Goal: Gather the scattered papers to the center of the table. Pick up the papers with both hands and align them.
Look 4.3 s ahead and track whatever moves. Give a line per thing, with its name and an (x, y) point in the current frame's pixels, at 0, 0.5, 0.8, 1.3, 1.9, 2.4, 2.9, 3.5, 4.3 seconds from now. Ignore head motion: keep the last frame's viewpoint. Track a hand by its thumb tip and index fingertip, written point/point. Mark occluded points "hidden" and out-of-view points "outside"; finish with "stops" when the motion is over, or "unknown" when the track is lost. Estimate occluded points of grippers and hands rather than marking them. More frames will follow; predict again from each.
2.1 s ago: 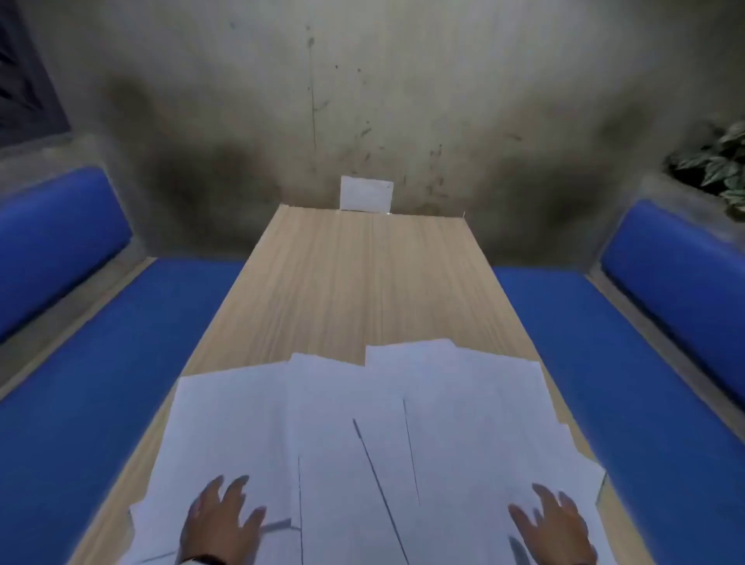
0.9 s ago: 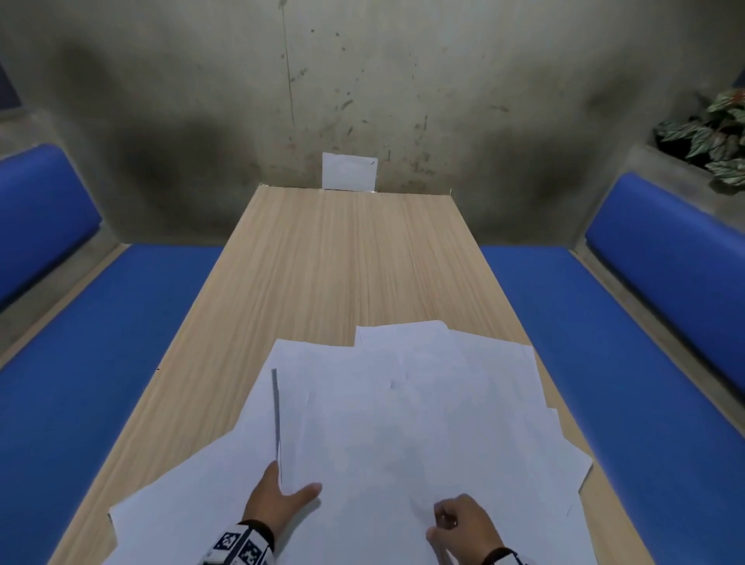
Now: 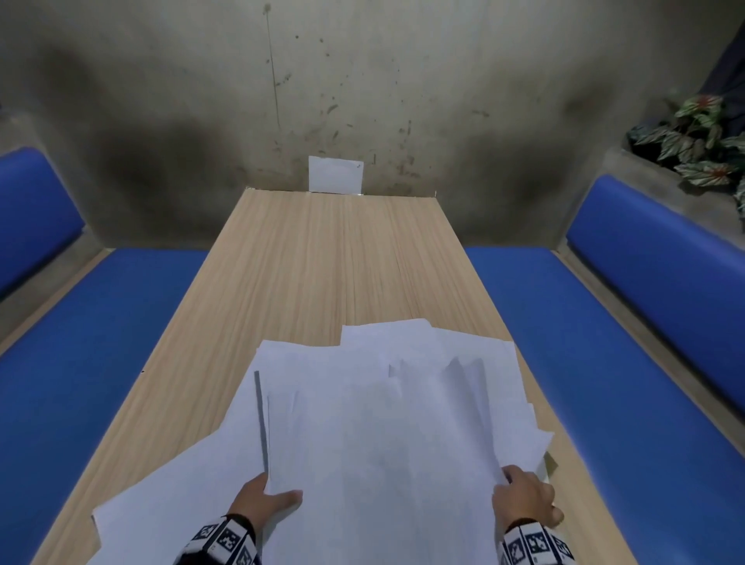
white paper sheets: (378, 460) (379, 446) (349, 416) (356, 336) (320, 431) (347, 472) (341, 458) (376, 440) (348, 418)
left hand: (301, 492)/(294, 478) (283, 491)/(279, 478) (291, 465)/(298, 465) (301, 416)/(292, 403) (270, 428)/(268, 430) (227, 495)/(214, 495) (232, 502)/(223, 502) (229, 473)/(221, 473) (285, 458)/(290, 457)
right hand: (507, 489)/(497, 476) (509, 456)/(508, 437) (404, 472)/(418, 445) (406, 417)/(411, 403) (406, 446)/(413, 421) (480, 488)/(515, 507) (446, 460)/(476, 461) (515, 421)/(522, 415) (407, 510)/(420, 454)

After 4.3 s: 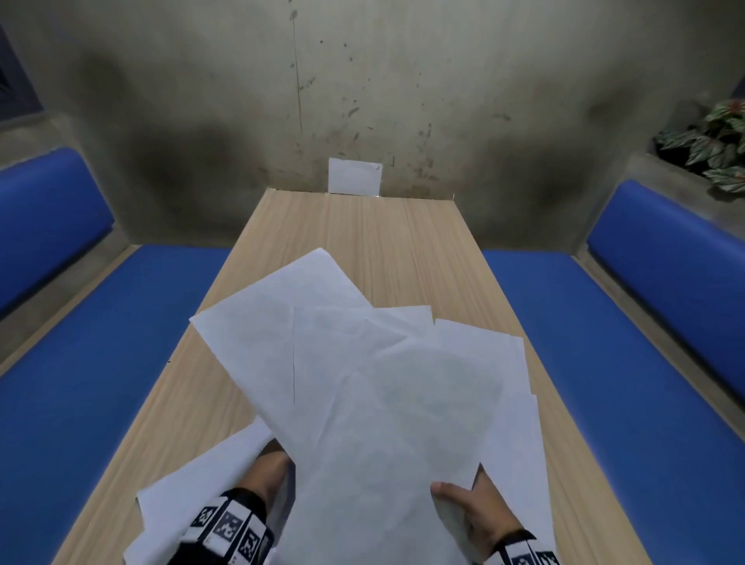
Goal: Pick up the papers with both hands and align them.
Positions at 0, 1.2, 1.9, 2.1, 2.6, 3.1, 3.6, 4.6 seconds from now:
white paper sheets: (367, 414) (372, 417) (347, 458) (349, 456) (368, 460) (375, 463) (365, 447) (338, 434)
left hand: (305, 449)/(310, 448) (300, 419)/(300, 389) (232, 442)/(231, 432) (245, 451)/(224, 431) (263, 482)/(255, 461) (286, 481)/(274, 454) (252, 458)/(249, 446) (242, 453)/(235, 443)
right hand: (425, 505)/(437, 452) (429, 430)/(431, 408) (496, 467)/(542, 495) (484, 484)/(537, 498) (488, 491)/(503, 473) (465, 496)/(472, 488) (492, 489)/(486, 485) (402, 451)/(402, 435)

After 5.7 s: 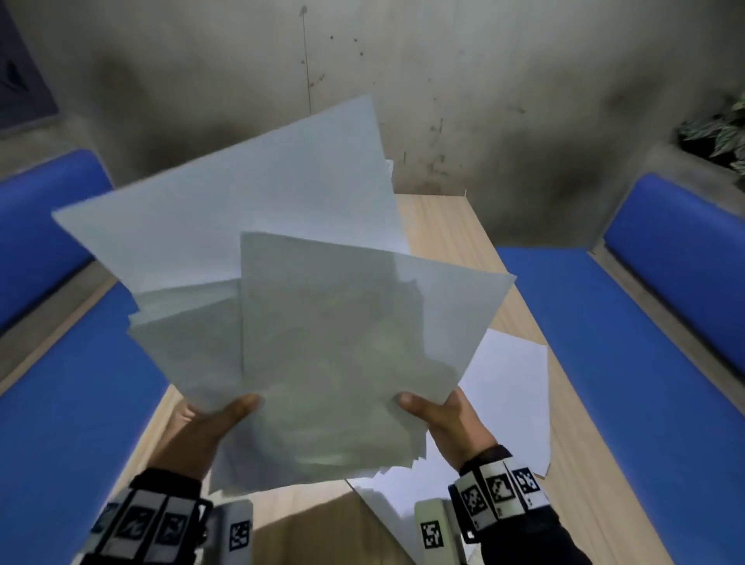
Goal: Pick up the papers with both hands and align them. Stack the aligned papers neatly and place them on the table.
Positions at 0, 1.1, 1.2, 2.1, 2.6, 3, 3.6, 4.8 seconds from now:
white paper sheets: (309, 326) (334, 374) (346, 406) (362, 417) (414, 402) (424, 416) (411, 420) (383, 414)
left hand: (266, 409)/(257, 380) (310, 411)/(303, 379) (312, 422)/(304, 377) (307, 411)/(311, 389) (344, 382)/(340, 374) (357, 401)/(348, 391) (375, 436)/(365, 425) (334, 436)/(321, 382)
right hand: (395, 399)/(393, 366) (410, 401)/(423, 358) (406, 409)/(414, 366) (422, 394)/(421, 370) (509, 441)/(519, 422) (486, 448)/(489, 424) (445, 462)/(459, 464) (431, 432)/(452, 369)

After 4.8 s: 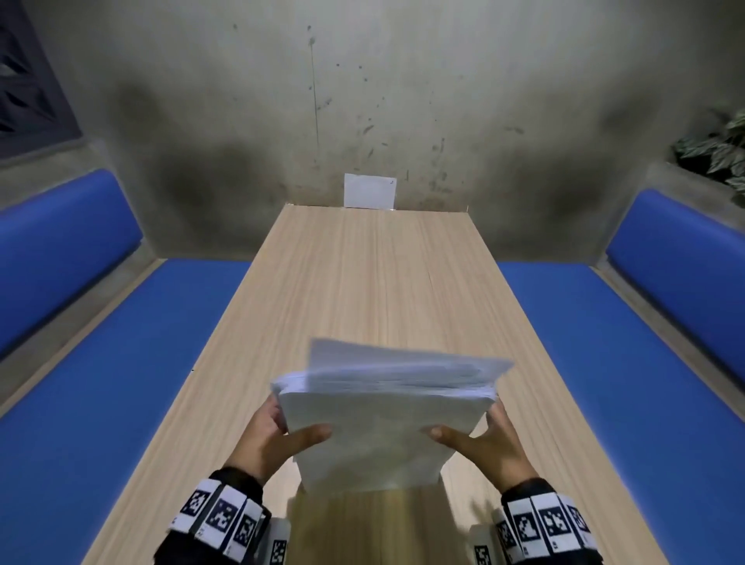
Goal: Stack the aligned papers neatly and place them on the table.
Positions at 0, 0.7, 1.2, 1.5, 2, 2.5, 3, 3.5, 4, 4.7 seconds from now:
white paper sheets: (382, 419) (374, 433) (368, 426) (370, 424) (371, 403) (371, 436) (371, 447) (372, 442) (367, 416) (376, 423)
left hand: (334, 438)/(323, 389) (310, 429)/(310, 379) (367, 387)/(373, 327) (311, 383)/(298, 366) (299, 411)/(291, 398) (291, 430)/(272, 403) (299, 429)/(302, 404) (300, 427)/(302, 398) (363, 401)/(374, 378) (319, 404)/(315, 387)
right hand: (428, 437)/(449, 377) (435, 424)/(435, 394) (421, 391)/(405, 380) (456, 411)/(493, 361) (445, 415)/(453, 399) (443, 437)/(456, 407) (463, 443)/(450, 406) (447, 439)/(451, 417) (442, 388)/(419, 377) (429, 409)/(432, 379)

